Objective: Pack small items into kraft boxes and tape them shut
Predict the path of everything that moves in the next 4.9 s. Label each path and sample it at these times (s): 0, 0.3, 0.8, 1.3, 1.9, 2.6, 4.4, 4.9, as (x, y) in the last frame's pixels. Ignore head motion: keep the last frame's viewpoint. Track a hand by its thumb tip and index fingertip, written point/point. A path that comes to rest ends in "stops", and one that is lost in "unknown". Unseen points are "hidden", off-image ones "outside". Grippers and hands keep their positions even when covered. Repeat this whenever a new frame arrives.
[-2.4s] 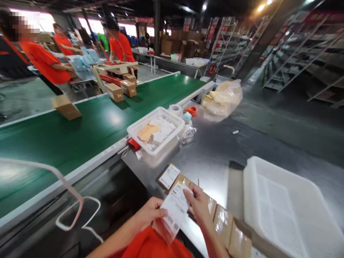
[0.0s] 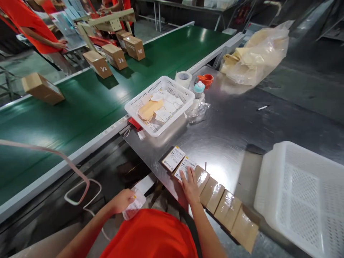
strip of shipping labels: (134, 201) (136, 202) (135, 204) (138, 205) (179, 217) (183, 210) (165, 199) (164, 200)
left hand: (133, 200)/(129, 204) (134, 200)/(130, 204) (136, 201)/(132, 204) (140, 199)/(136, 204) (182, 216)/(180, 203) (185, 204)/(180, 208) (164, 216)/(162, 216) (163, 213)/(165, 210)
right hand: (182, 179)/(179, 171) (181, 179)/(179, 171) (174, 172)/(181, 162) (176, 160)/(185, 154) (184, 212)/(180, 210) (206, 174)/(203, 175) (189, 168)/(199, 161) (175, 177)/(182, 166)

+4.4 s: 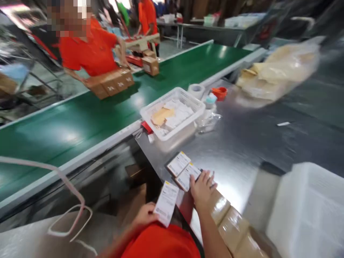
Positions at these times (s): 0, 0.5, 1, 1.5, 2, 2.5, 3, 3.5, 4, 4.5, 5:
strip of shipping labels: (166, 203) (166, 203) (194, 232) (207, 248) (201, 244) (197, 241) (201, 243) (206, 246) outside outside outside
single shipping label: hidden hidden hidden hidden (224, 217) (221, 215) (232, 225) (250, 242) stops
left hand: (163, 219)/(162, 219) (163, 213)/(165, 213) (185, 241)/(187, 236) (207, 232)/(200, 237) (197, 232)/(186, 236) (187, 245)/(178, 243) unknown
right hand: (194, 178)/(206, 173) (179, 184)/(188, 174) (205, 223)/(204, 220) (216, 227)/(212, 226) (226, 199)/(221, 200) (225, 199)/(223, 199) (203, 197)/(218, 192) (222, 220)/(215, 206) outside (250, 224)/(243, 222) (248, 222)/(240, 220)

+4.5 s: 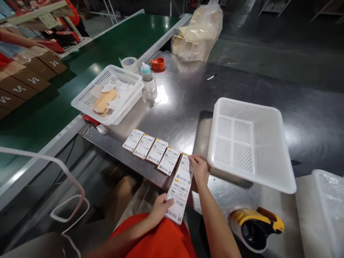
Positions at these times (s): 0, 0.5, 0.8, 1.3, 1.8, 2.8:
strip of shipping labels: (178, 199) (179, 197) (172, 209) (163, 204) (153, 194) (148, 190)
left hand: (176, 199)/(174, 202) (176, 202)/(176, 204) (174, 229)/(169, 229) (153, 209)/(158, 209) (144, 193)/(148, 192) (135, 177)/(143, 178)
right hand: (191, 155)/(189, 157) (191, 154)/(189, 156) (191, 155)/(190, 153) (171, 163)/(181, 152) (169, 160)/(181, 151) (175, 178)/(172, 163)

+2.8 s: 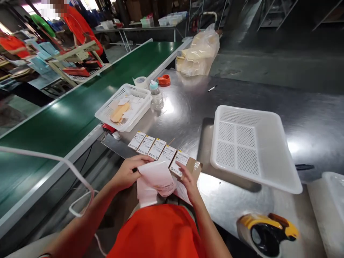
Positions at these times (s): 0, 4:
strip of shipping labels: (156, 181) (160, 198)
left hand: (146, 169)/(152, 171) (159, 198)/(158, 200)
right hand: (179, 175)/(177, 164) (191, 168)/(200, 163)

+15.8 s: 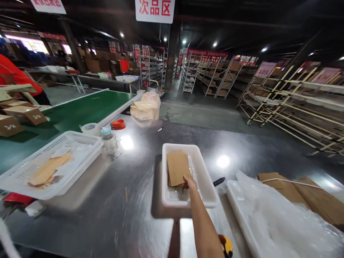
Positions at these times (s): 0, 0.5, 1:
stack of flat kraft boxes: hidden (178, 167) (167, 179)

